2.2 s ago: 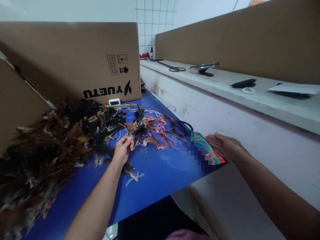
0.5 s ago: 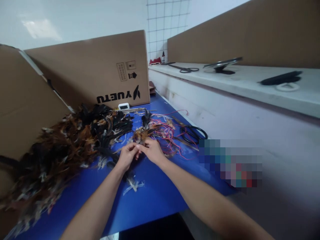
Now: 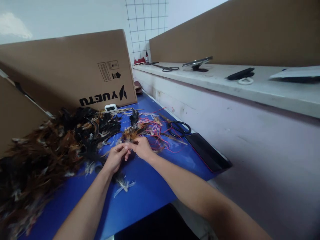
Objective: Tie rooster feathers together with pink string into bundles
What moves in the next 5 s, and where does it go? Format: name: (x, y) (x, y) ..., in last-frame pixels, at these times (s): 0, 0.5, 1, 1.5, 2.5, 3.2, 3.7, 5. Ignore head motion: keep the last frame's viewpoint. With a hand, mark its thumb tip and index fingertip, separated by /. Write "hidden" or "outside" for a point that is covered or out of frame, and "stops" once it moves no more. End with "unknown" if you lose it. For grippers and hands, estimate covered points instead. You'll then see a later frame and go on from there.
small bunch of brown rooster feathers: (129, 137) (128, 138) (125, 138) (123, 139) (117, 136) (113, 132) (116, 130) (118, 130)
left hand: (130, 147)/(130, 150) (130, 148)/(129, 152) (127, 146)/(128, 150) (127, 148)/(127, 152) (115, 141)/(118, 142) (113, 141)/(114, 141) (117, 140)/(116, 140) (120, 140)/(118, 140)
right hand: (126, 143)/(131, 149) (128, 149)/(131, 150) (124, 143)/(128, 147) (125, 145)/(130, 150) (139, 139)/(138, 139) (129, 150)/(128, 152) (129, 150)/(128, 152) (130, 142)/(124, 142)

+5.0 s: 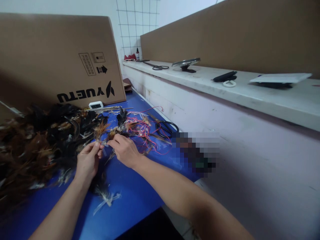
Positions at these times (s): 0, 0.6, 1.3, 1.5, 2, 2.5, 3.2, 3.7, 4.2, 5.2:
small bunch of brown rooster feathers: (101, 131) (101, 131) (98, 130) (96, 130) (83, 130) (76, 129) (79, 132) (76, 132) (77, 132) (76, 135)
long black feather with pale base: (100, 187) (100, 187) (98, 187) (98, 177) (98, 179) (92, 184) (90, 188) stops
single light brown feather: hidden hidden hidden hidden hidden hidden (103, 146) (104, 151) (112, 158) outside
left hand: (101, 143)/(100, 143) (101, 143)/(101, 143) (98, 143)/(97, 142) (97, 143)/(96, 143) (82, 142)/(86, 142) (75, 142)/(80, 142) (78, 143)/(84, 143) (75, 143)/(81, 143) (79, 142)/(83, 143) unknown
right hand: (114, 145)/(107, 145) (106, 156)/(107, 152) (102, 187)/(98, 178) (103, 177)/(101, 171) (103, 186)/(107, 178) (104, 183)/(107, 185) (105, 149)/(103, 149) (107, 148)/(107, 150) (120, 154)/(120, 155) outside/(15, 202)

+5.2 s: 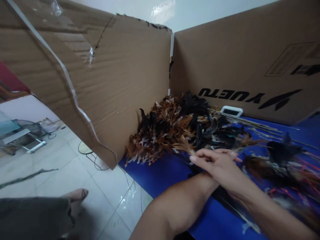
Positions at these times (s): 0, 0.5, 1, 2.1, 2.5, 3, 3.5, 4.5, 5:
small bunch of brown rooster feathers: (245, 141) (246, 143) (244, 140) (269, 144) (274, 149) (275, 156) (269, 151) (275, 151) (297, 165)
long black feather with pale base: (223, 199) (223, 199) (223, 199) (186, 160) (178, 161) stops
single light brown feather: (186, 147) (156, 134) (163, 140) stops
right hand: (189, 155)/(196, 162) (154, 143)/(154, 148) (199, 175)/(191, 171) (222, 193)/(225, 179) (259, 231)/(246, 218) (282, 191)/(264, 181) (283, 190)/(269, 182) (278, 189)/(266, 182) (276, 189)/(267, 185)

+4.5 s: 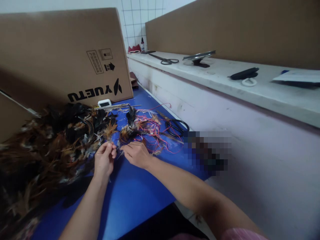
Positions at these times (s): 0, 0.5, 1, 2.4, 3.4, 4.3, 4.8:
small bunch of brown rooster feathers: (109, 132) (117, 134) (122, 135) (120, 137) stops
left hand: (113, 144)/(111, 144) (119, 145)/(118, 146) (122, 146)/(121, 147) (120, 146)/(119, 147) stops
right hand: (124, 151)/(121, 150) (126, 150)/(124, 151) (127, 150)/(125, 150) (127, 150)/(122, 149) (229, 163)/(227, 159) (212, 164)/(224, 155) (217, 164)/(225, 154)

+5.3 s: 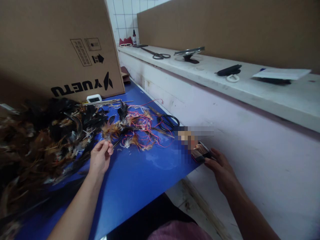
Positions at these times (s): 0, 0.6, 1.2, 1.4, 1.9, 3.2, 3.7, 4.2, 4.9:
right hand: (205, 156)/(210, 148) (207, 155)/(209, 149) (212, 154)/(208, 150) (214, 155)/(208, 153) (211, 160)/(207, 159) (160, 183)/(151, 183) (158, 186)/(151, 188) (178, 180)/(168, 176) (220, 147)/(215, 134)

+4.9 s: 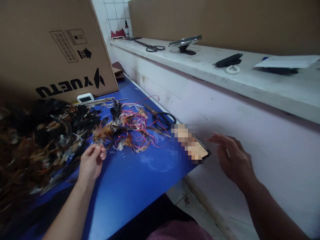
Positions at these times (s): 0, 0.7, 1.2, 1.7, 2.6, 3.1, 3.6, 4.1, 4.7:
right hand: (218, 147)/(213, 133) (215, 169)/(209, 159) (223, 163)/(219, 151) (220, 161)/(217, 150) (210, 152)/(203, 143) (214, 169)/(206, 159) (211, 158)/(204, 147) (190, 135)/(182, 125) (183, 134)/(174, 126)

